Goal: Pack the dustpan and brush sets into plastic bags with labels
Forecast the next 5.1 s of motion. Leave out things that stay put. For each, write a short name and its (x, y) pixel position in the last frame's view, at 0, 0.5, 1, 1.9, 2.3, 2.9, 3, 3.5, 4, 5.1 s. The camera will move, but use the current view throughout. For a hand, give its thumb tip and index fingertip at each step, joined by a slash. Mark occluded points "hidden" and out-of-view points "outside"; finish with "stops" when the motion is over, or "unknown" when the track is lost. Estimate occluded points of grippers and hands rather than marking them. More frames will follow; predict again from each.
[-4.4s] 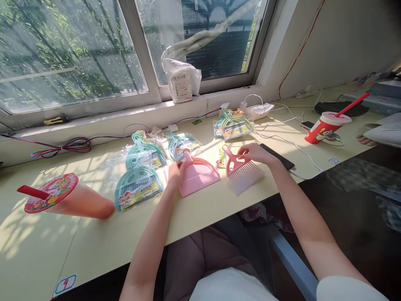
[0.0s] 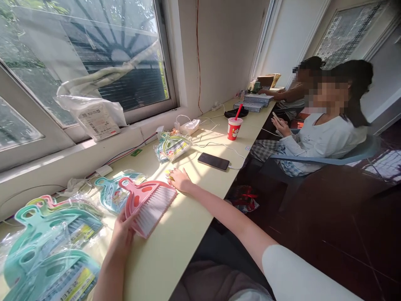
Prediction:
pink dustpan: (147, 205) (135, 195) (129, 195) (124, 197) (145, 177) (160, 174) (161, 174) (176, 171) (176, 173) (165, 177)
pink hand brush: (147, 203) (135, 195) (129, 195) (122, 197) (143, 176) (158, 174) (159, 173) (174, 171) (173, 174) (163, 178)
colorful paper label: (170, 176) (158, 183) (143, 196) (141, 199) (155, 179) (168, 175) (169, 174) (182, 172) (182, 174) (172, 178)
clear plastic bag: hidden hidden hidden hidden (111, 197) (116, 200) (116, 200) (121, 200) (124, 200) hidden
left hand: (142, 208)/(136, 197) (139, 203)/(134, 194) (140, 203)/(123, 193) (121, 207)/(120, 197) (126, 206)/(120, 195) (122, 210)/(122, 204) (121, 210)/(123, 207) (122, 210)/(112, 205) (127, 205)/(113, 203) unknown
right hand: (168, 180)/(165, 177) (155, 182)/(153, 174) (136, 198)/(134, 189) (138, 195)/(139, 196) (156, 178)/(155, 177) (169, 174)/(168, 171) (170, 173)/(169, 171) (183, 173)/(183, 170) (182, 176)/(181, 171) (173, 179)/(172, 175)

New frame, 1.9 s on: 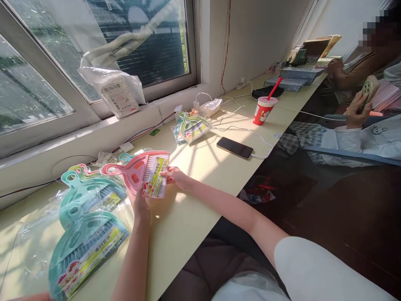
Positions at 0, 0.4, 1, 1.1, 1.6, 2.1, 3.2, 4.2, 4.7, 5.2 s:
pink dustpan: (144, 173) (163, 156) (177, 155) (178, 155) (193, 153) (193, 156) (182, 159) (159, 185) (159, 179) (166, 168)
pink hand brush: (142, 173) (161, 155) (175, 154) (176, 154) (191, 153) (190, 156) (180, 159) (157, 185) (157, 178) (163, 167)
colorful paper label: (159, 176) (172, 159) (185, 157) (186, 156) (199, 155) (199, 156) (189, 160) (169, 186) (168, 182) (172, 173)
clear plastic bag: hidden (132, 172) (137, 175) (137, 174) (142, 175) (144, 176) hidden (119, 171) (132, 161) hidden
left hand: (141, 182)/(140, 172) (146, 181)/(140, 171) (142, 184)/(142, 178) (141, 184)/(143, 181) (142, 184)/(134, 178) (146, 180)/(134, 176) unknown
right hand: (156, 172)/(157, 173) (173, 158)/(173, 157) (186, 156)/(185, 153) (187, 155)/(186, 152) (200, 156)/(200, 153) (199, 159)/(198, 153) (190, 161)/(189, 157) (168, 182)/(169, 180) (170, 179)/(170, 177) (173, 173)/(174, 170)

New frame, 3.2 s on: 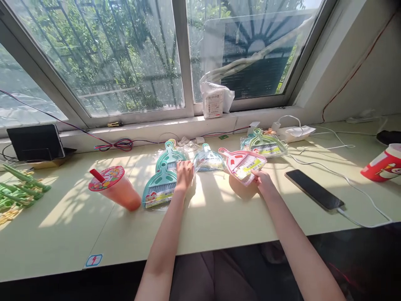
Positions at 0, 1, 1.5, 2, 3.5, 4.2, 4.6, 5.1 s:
pink dustpan: (243, 165) (218, 174) (220, 170) (228, 165) (231, 163) (236, 164) (235, 167) (229, 163)
pink hand brush: (241, 164) (217, 173) (219, 169) (227, 163) (230, 162) (235, 164) (234, 166) (228, 162)
colorful paper label: (249, 169) (226, 180) (226, 176) (231, 171) (234, 174) (240, 173) (238, 174) (233, 168)
clear plastic bag: hidden (197, 151) (208, 147) hidden (230, 158) (236, 163) (235, 167) (229, 164)
right hand: (250, 170)/(251, 167) (227, 176)/(226, 175) (230, 174)/(228, 174) (233, 171)/(233, 170) (239, 167)/(238, 165) (242, 167)/(244, 166) (242, 166)/(242, 167) (236, 171)/(237, 166)

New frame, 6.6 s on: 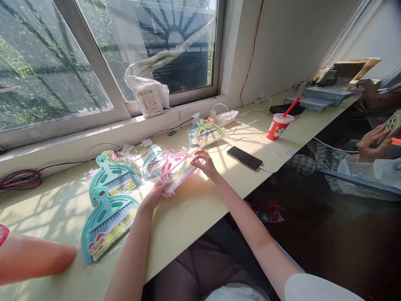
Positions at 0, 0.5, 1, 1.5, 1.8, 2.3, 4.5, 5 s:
pink dustpan: (177, 170) (179, 166) (174, 163) (133, 235) (156, 230) (169, 214) (107, 176) (108, 167)
pink hand brush: (176, 168) (179, 164) (173, 161) (130, 232) (154, 227) (167, 211) (107, 174) (107, 165)
colorful paper label: (180, 176) (182, 171) (177, 166) (143, 237) (164, 233) (176, 219) (115, 183) (116, 172)
clear plastic bag: (177, 171) (180, 168) (174, 165) (133, 237) (157, 232) (170, 216) (107, 177) (108, 168)
bagged teal dustpan set: (110, 224) (110, 224) (110, 224) (110, 224) (110, 224) (117, 219) (98, 175) (102, 166)
left hand: (174, 181)/(173, 180) (175, 176)/(169, 170) (168, 173)/(166, 173) (125, 267)/(117, 264) (113, 292)/(104, 268) (106, 247)/(106, 247) (107, 189)/(88, 184) (105, 182)/(90, 178)
right hand: (190, 162)/(193, 163) (194, 164)/(191, 160) (191, 166)/(195, 160) (160, 229)/(159, 217) (177, 227)/(176, 216) (190, 214)/(188, 204) (128, 179)/(122, 166) (126, 171)/(123, 160)

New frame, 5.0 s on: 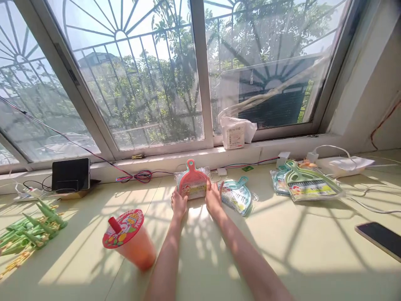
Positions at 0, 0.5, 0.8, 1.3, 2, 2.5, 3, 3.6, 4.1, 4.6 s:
pink dustpan: (194, 183) (197, 187) (197, 186) (204, 199) (206, 219) (205, 206) (203, 194) (213, 188) (241, 198) (241, 198)
pink hand brush: (194, 181) (198, 187) (198, 187) (211, 201) (240, 203) stops
colorful paper label: (194, 189) (199, 195) (200, 195) (210, 212) (245, 211) stops
clear plastic bag: (194, 184) (199, 190) (200, 190) (217, 207) (259, 206) stops
bagged teal dustpan set: (189, 181) (192, 182) (194, 184) (198, 186) (198, 186) (198, 186) (200, 183) (204, 179) (209, 181) (209, 181)
bagged blue-green dustpan set: (237, 196) (237, 196) (237, 192) (259, 209) (264, 207) (206, 222) (202, 195) (206, 196) (209, 198) (214, 207)
green dustpan: (310, 183) (310, 183) (310, 183) (310, 183) (310, 183) (310, 183) (310, 183) (310, 183) (310, 183) (315, 177)
colorful paper label: (311, 188) (311, 188) (311, 188) (311, 188) (311, 188) (311, 188) (311, 188) (311, 188) (311, 188) (320, 185)
clear plastic bag: (311, 184) (311, 184) (311, 184) (311, 184) (311, 184) (311, 184) (311, 184) (311, 184) (311, 184) (319, 179)
left hand: (185, 195)/(177, 187) (188, 197)/(178, 190) (190, 198)/(177, 187) (217, 206)/(217, 195) (243, 223)/(235, 204) (190, 235)/(183, 229) (188, 208)/(182, 195) (206, 209)/(205, 210) stops
right hand: (203, 191)/(203, 180) (235, 197)/(241, 185) (240, 210)/(238, 203) (276, 219)/(271, 220) (281, 225)/(273, 209) (220, 227)/(220, 212) (217, 203)/(218, 183) unknown

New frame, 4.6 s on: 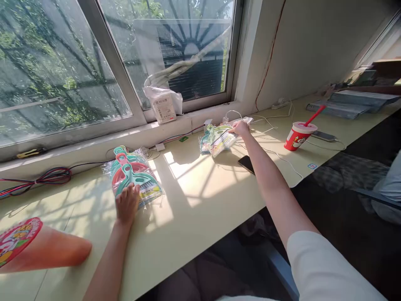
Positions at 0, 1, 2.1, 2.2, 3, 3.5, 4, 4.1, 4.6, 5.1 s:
bagged blue-green dustpan set: (138, 186) (131, 223) stops
green dustpan: (221, 140) (179, 166) (203, 172) (201, 174) (198, 157) (191, 167) (187, 171) (184, 171) (189, 171) (205, 188)
green hand brush: (220, 139) (179, 165) (201, 172) (199, 173) (196, 157) (189, 167) (188, 173) (187, 173) (230, 158) (241, 189)
colorful paper label: (224, 145) (187, 172) (209, 171) (207, 172) (203, 161) (201, 167) (209, 167) stops
clear plastic bag: (222, 140) (181, 166) (195, 171) (188, 174) (164, 172) (159, 172) stops
left hand: (139, 191)/(142, 189) (170, 168)/(171, 163) (162, 171)/(167, 166) (178, 171)/(179, 169) (182, 175)/(174, 164) (180, 175)/(177, 166) (181, 177)/(179, 169) (183, 178)/(180, 170) (170, 174)/(172, 168) (191, 179)/(191, 185)
right hand: (229, 131)/(234, 129) (191, 165)/(192, 172) (209, 166)/(204, 162) (209, 167)/(205, 162) (208, 158)/(210, 156) (206, 163)/(205, 160) (191, 168)/(190, 164) (184, 172)/(184, 169) (227, 149)/(228, 153) (231, 179)/(236, 175)

